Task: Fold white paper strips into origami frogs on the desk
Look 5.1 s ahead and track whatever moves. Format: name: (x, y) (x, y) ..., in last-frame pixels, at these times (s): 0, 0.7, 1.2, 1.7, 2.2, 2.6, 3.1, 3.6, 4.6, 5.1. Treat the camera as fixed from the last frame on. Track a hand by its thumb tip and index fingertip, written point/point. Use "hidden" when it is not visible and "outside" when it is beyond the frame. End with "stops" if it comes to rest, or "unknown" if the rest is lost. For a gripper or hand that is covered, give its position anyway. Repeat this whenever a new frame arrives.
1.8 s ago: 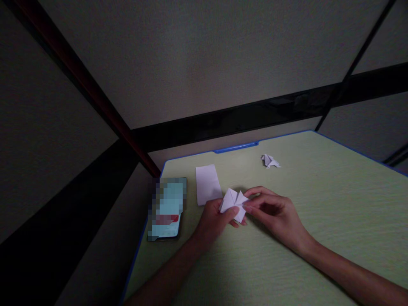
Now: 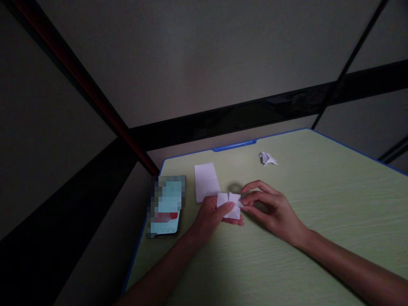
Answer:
partly folded white origami paper: (229, 206) (229, 205) (233, 208) (233, 208) (231, 206) (234, 209) (231, 213) (241, 198) (237, 206) (235, 210)
left hand: (237, 204)/(241, 207) (238, 202)/(242, 206) (240, 205)/(242, 208) (236, 207)/(244, 214) (234, 209)/(238, 210) (240, 209)/(240, 218) (235, 202)/(231, 204) (235, 202)/(233, 209) (236, 204)/(237, 210) (237, 206)/(238, 211)
right hand: (245, 207)/(243, 208) (242, 204)/(247, 211) (238, 204)/(246, 212) (240, 204)/(246, 212) (240, 202)/(245, 210) (237, 212)/(249, 216) (238, 212)/(250, 216) (239, 207)/(242, 195) (245, 203)/(240, 200) (243, 208)/(238, 210)

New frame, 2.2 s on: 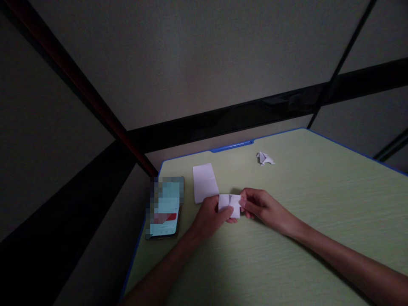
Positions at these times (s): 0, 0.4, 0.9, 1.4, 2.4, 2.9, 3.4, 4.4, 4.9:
partly folded white origami paper: (229, 206) (231, 209) (229, 212) (239, 197) (234, 206) (233, 209) (233, 214) (234, 211) (233, 211)
left hand: (232, 208)/(236, 210) (238, 209)/(238, 217) (233, 202)/(229, 203) (233, 201)/(231, 208) (234, 204)/(235, 209) (235, 205)/(236, 210) (235, 210)/(235, 216) stops
right hand: (238, 201)/(243, 209) (234, 211)/(246, 215) (235, 211)/(248, 215) (237, 207)/(240, 195) (242, 203)/(238, 199) (241, 208)/(235, 209) (239, 212)/(238, 211) (237, 203)/(240, 204) (237, 201)/(239, 201)

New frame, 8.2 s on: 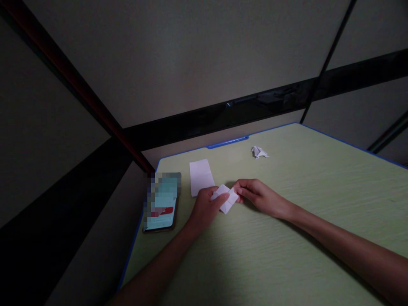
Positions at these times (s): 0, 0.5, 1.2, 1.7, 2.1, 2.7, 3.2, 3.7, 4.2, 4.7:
partly folded white origami paper: (225, 198) (222, 194) (223, 191) stops
left hand: (229, 194)/(228, 201) (228, 190)/(226, 199) (229, 193)/(232, 194) (227, 190)/(231, 193) (230, 191)/(233, 195) (225, 189)/(228, 199) (229, 191)/(230, 203) stops
right hand: (234, 189)/(237, 199) (229, 201)/(235, 194) (230, 194)/(230, 194) (231, 195)/(233, 190) (232, 193)/(230, 192) (239, 190)/(240, 190) (231, 189)/(235, 196) (233, 192)/(236, 196) (238, 193)/(238, 199) (235, 190)/(239, 195)

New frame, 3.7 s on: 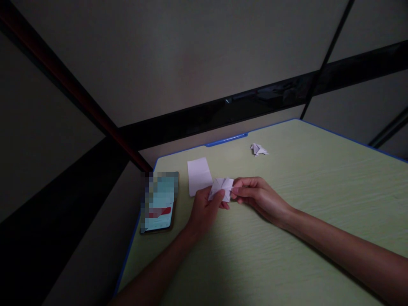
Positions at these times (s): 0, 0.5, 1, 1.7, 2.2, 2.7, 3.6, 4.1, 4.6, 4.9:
right hand: (230, 192)/(233, 196) (235, 193)/(235, 199) (232, 190)/(237, 195) (230, 194)/(235, 197) (228, 193)/(239, 199) (229, 193)/(241, 196) (230, 195)/(236, 200) (233, 191)/(239, 201) (231, 191)/(239, 197) (229, 194)/(243, 197)

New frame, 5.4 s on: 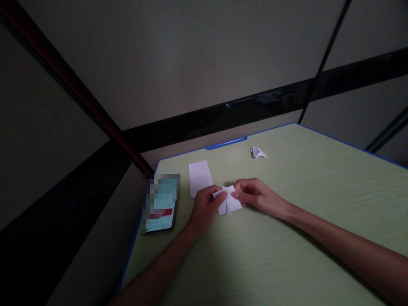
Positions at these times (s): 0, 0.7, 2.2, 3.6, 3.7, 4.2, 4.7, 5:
partly folded white origami paper: (228, 200) (234, 210) (231, 192) (232, 200) stops
left hand: (228, 193)/(225, 201) (232, 199)/(228, 204) (225, 190)/(221, 189) (221, 203)/(234, 208) (221, 204)/(235, 209) (223, 205)/(236, 211) (223, 204)/(233, 213) (222, 207)/(233, 215)
right hand: (230, 196)/(240, 201) (231, 199)/(237, 203) (233, 190)/(234, 183) (240, 207)/(234, 208) (240, 210)/(235, 211) (236, 203)/(235, 211) (234, 201)/(235, 206) (234, 201)/(236, 207)

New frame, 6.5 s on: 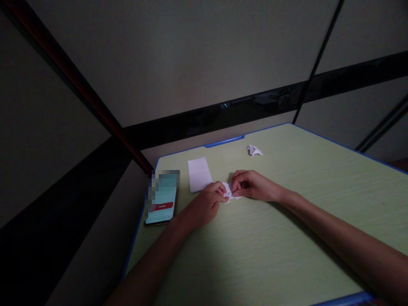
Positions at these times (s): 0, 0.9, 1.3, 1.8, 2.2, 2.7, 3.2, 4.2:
right hand: (232, 195)/(233, 195) (232, 195)/(233, 195) (233, 194)/(234, 196) (234, 194)/(229, 196) (243, 197)/(230, 202) (248, 195)/(239, 206) (243, 200)/(231, 206) (247, 194)/(236, 202)

